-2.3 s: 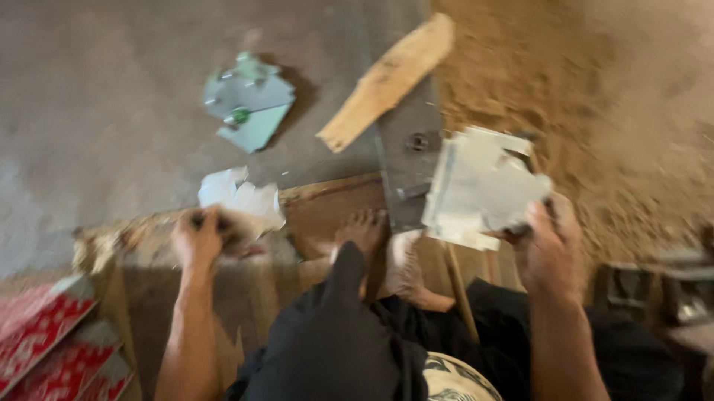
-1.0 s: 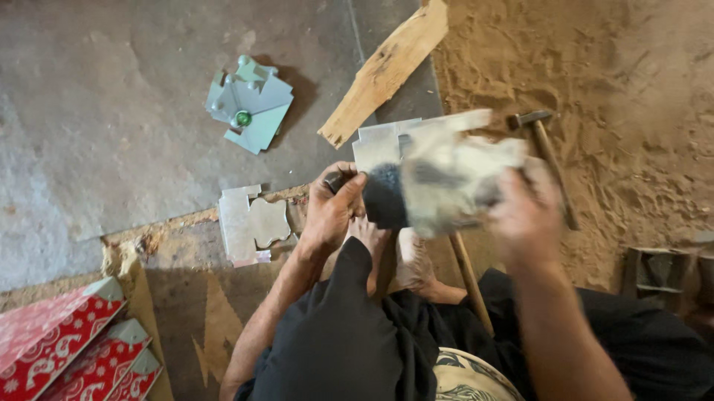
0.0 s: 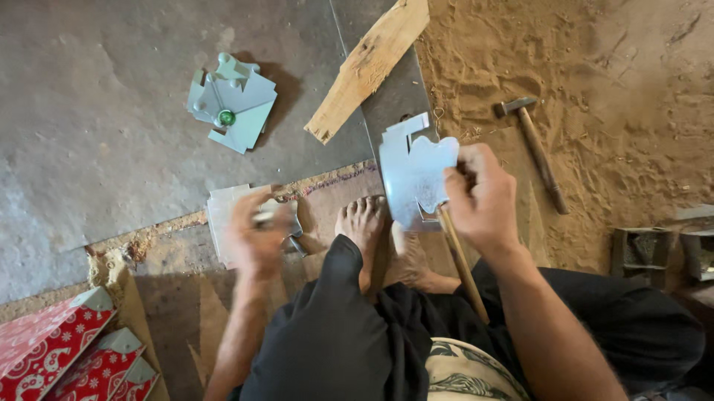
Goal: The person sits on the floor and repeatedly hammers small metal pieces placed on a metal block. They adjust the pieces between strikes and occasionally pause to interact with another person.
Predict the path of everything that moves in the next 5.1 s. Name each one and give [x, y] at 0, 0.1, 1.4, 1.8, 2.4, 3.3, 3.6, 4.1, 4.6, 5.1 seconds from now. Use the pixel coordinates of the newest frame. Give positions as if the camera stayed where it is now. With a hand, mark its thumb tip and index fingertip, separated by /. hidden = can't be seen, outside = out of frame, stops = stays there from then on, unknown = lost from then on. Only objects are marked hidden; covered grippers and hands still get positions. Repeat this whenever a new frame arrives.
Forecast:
notched sheet-metal blanks bunch: [417, 173] [410, 173] [395, 183] [393, 181] [392, 127] [389, 90] [387, 85] [388, 83] [396, 74] [384, 52]
notched sheet-metal blank: [240, 223] [234, 209] stops
steel punch: [263, 215] [328, 210] [370, 198] [369, 198] [364, 141] [352, 102] [352, 88] [355, 90] [368, 75] [329, 31]
left hand: [286, 210]/[270, 195] [358, 214]/[339, 171] [404, 221]/[384, 163] [402, 221]/[381, 164] [397, 167]/[381, 98] [380, 129]/[369, 61] [390, 120]/[371, 50] [394, 126]/[377, 39] [406, 107]/[394, 23] [374, 55]/outside
right hand: [449, 167]/[450, 161] [432, 178]/[438, 170] [406, 209]/[403, 177] [406, 214]/[398, 186] [408, 168]/[408, 127] [395, 127]/[385, 81] [396, 111]/[385, 68] [399, 104]/[389, 61] [416, 90]/[407, 48] [421, 52]/[407, 27]

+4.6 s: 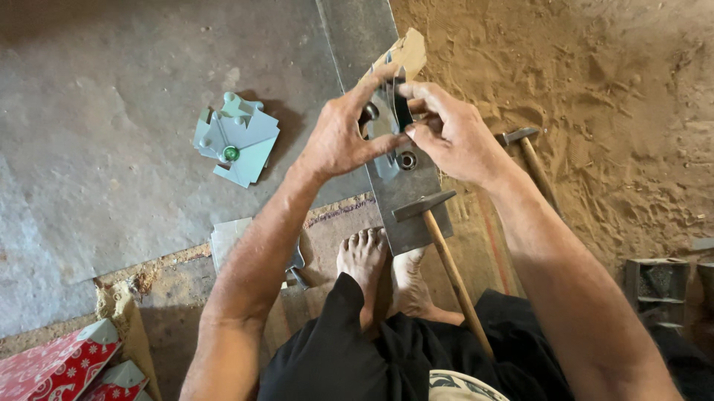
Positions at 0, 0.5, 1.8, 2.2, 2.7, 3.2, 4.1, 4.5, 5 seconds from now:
notched sheet-metal blanks bunch: [394, 114] [382, 92] [372, 121] [383, 129] [382, 144] [389, 147] [385, 143] [400, 137] [397, 148]
steel punch: [367, 115] [328, 74] [343, 120] [338, 136] [332, 153] [327, 168] [335, 179] [343, 171] [351, 178]
left hand: [405, 144]/[391, 66] [372, 97]/[349, 32] [386, 133]/[355, 79] [409, 173]/[401, 109] [420, 180]/[402, 116] [353, 156]/[336, 136] [363, 165]/[350, 149] [357, 165]/[347, 153] [365, 172]/[356, 163]
right hand: [415, 128]/[405, 89] [419, 92]/[404, 70] [396, 191]/[408, 123] [400, 187]/[414, 129] [421, 177]/[430, 155] [445, 155]/[443, 140] [425, 182]/[421, 182] [441, 133]/[432, 122] [430, 142]/[424, 127]

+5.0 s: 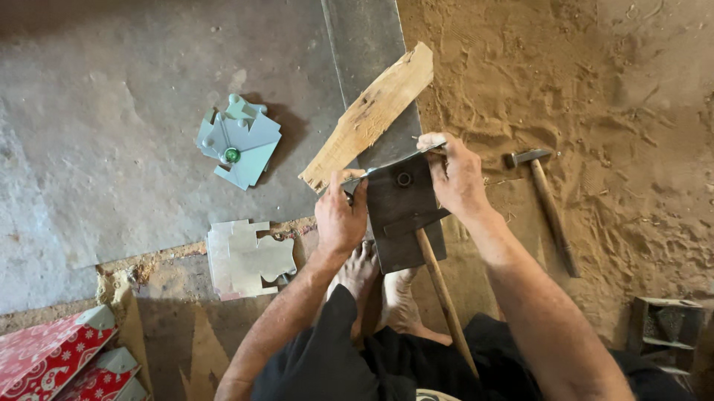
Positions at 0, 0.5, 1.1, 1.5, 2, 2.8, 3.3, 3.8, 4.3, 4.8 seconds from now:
notched sheet-metal blanks bunch: [396, 163] [361, 131] [379, 138] [379, 141] [382, 149] [382, 145] stops
steel punch: [349, 188] [342, 188] [332, 188] [325, 139] [310, 152] [393, 150] [391, 161] [382, 154] [388, 160] [395, 144]
long wooden-handled hammer: [437, 281] [437, 281] [437, 281] [437, 281] [437, 281] [437, 281] [437, 281] [444, 253] [476, 229] [478, 231]
left hand: [364, 183]/[356, 173] [347, 156]/[348, 155] [355, 147]/[358, 142] [346, 145]/[337, 132] [316, 161]/[310, 126] [400, 163]/[405, 148] [402, 172]/[402, 160] [393, 165]/[391, 154] [405, 171]/[402, 160] [408, 163]/[406, 152]
right hand: [434, 157]/[428, 142] [391, 185]/[402, 174] [429, 161]/[436, 133] [427, 157]/[421, 154] [425, 161]/[421, 162] [423, 159]/[418, 162] [453, 167]/[464, 171] [441, 286]/[451, 289] [483, 269]/[494, 272] [485, 254]/[502, 265]

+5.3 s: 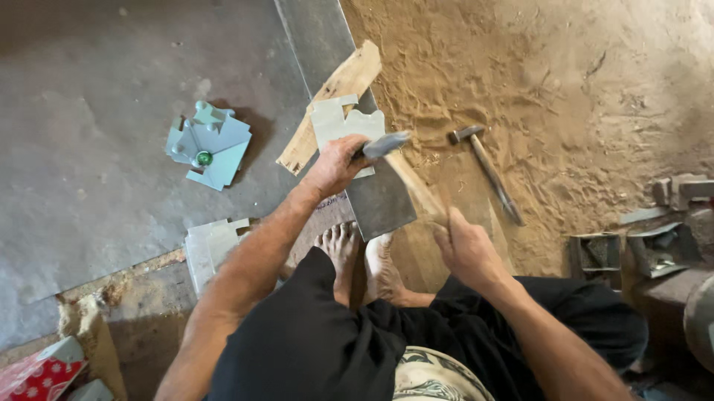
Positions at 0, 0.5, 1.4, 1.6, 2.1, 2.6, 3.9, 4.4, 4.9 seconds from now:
notched sheet-metal blanks bunch: [346, 127] [346, 127] [346, 127] [346, 127] [347, 133] [339, 130] [341, 137] [339, 127] [334, 117]
steel punch: [361, 151] [367, 151] [363, 150] [338, 120] [337, 123] hidden [336, 102] [345, 111] [346, 135]
long wooden-handled hammer: [415, 187] [449, 176] [462, 171] [421, 166] [400, 189] [408, 235] [420, 249] stops
left hand: [375, 156]/[370, 145] [371, 161]/[370, 149] [372, 158]/[368, 148] [356, 123]/[361, 130] [347, 117]/[357, 129] [371, 160]/[368, 126] [353, 107]/[348, 98] [356, 126]/[357, 110] [360, 145]/[360, 140]
right hand: [435, 222]/[447, 228] [446, 229]/[456, 236] [444, 213]/[455, 212] [433, 212]/[450, 206] [419, 226]/[430, 226] [421, 266]/[430, 262] [368, 135]/[366, 136] [370, 140]/[369, 142] [372, 136]/[373, 133]

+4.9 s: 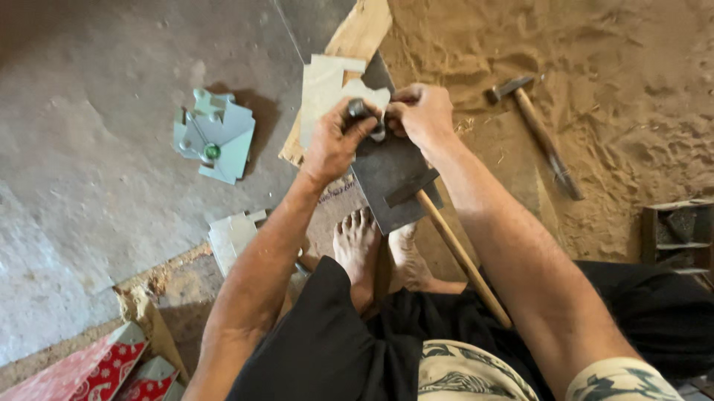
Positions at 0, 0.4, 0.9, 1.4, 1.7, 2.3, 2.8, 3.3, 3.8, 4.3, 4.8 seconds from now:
notched sheet-metal blanks bunch: [340, 95] [339, 99] [339, 99] [339, 99] [339, 99] [339, 99] [343, 100] [344, 101] [345, 109] [359, 97] [371, 97]
steel punch: [358, 111] [376, 121] [385, 111] [384, 114] [367, 106] [376, 120] [338, 88] [346, 100] [364, 178] [311, 144] [293, 109]
long wooden-handled hammer: [448, 238] [448, 221] [485, 154] [511, 158] [631, 152] [705, 198] [429, 154] [436, 206] [445, 231] stops
left hand: [375, 122]/[374, 116] [385, 130]/[383, 117] [393, 125]/[387, 112] [389, 127]/[385, 111] [383, 114]/[378, 106] [386, 126]/[380, 113] [351, 86]/[371, 92] [358, 98]/[370, 104] [394, 171]/[387, 191] [338, 132]/[339, 135] [309, 96]/[307, 108]
right hand: [391, 106]/[392, 101] [455, 253]/[460, 259] [489, 204]/[495, 203] [470, 195]/[485, 197] [563, 189]/[545, 199] [534, 210]/[532, 203] [447, 190]/[466, 192] [450, 232]/[456, 233] [387, 97]/[389, 92] [396, 136]/[390, 137] [406, 113]/[410, 122]

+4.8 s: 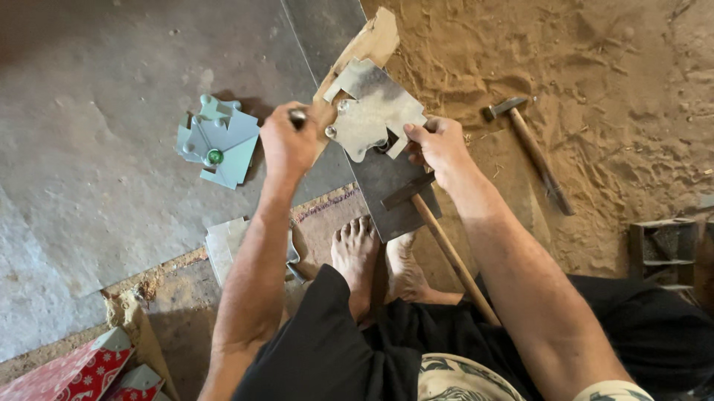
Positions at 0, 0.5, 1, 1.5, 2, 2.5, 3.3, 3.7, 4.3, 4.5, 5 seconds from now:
steel punch: [298, 117] [346, 102] [364, 118] [372, 125] [378, 133] [377, 131] [381, 130] [378, 128] [367, 118] [371, 120] [339, 101]
long wooden-handled hammer: [442, 243] [442, 243] [442, 243] [439, 235] [495, 175] [442, 169] [460, 155] [537, 136] [465, 123] [592, 121] [433, 160]
left hand: [314, 105]/[311, 117] [362, 123]/[362, 102] [378, 127]/[378, 112] [382, 138]/[381, 126] [386, 145]/[385, 131] [387, 139]/[383, 127] [388, 139]/[386, 126] [387, 137]/[385, 127] [386, 128]/[384, 120] [387, 131]/[386, 121] [347, 90]/[371, 101]
right hand: [406, 126]/[410, 135] [408, 130]/[416, 133] [406, 133]/[414, 134] [437, 244]/[451, 238] [479, 210]/[499, 209] [466, 192]/[486, 194] [475, 184]/[485, 189] [495, 178]/[492, 204] [484, 173]/[502, 174] [506, 179]/[508, 183] [447, 195]/[463, 196]

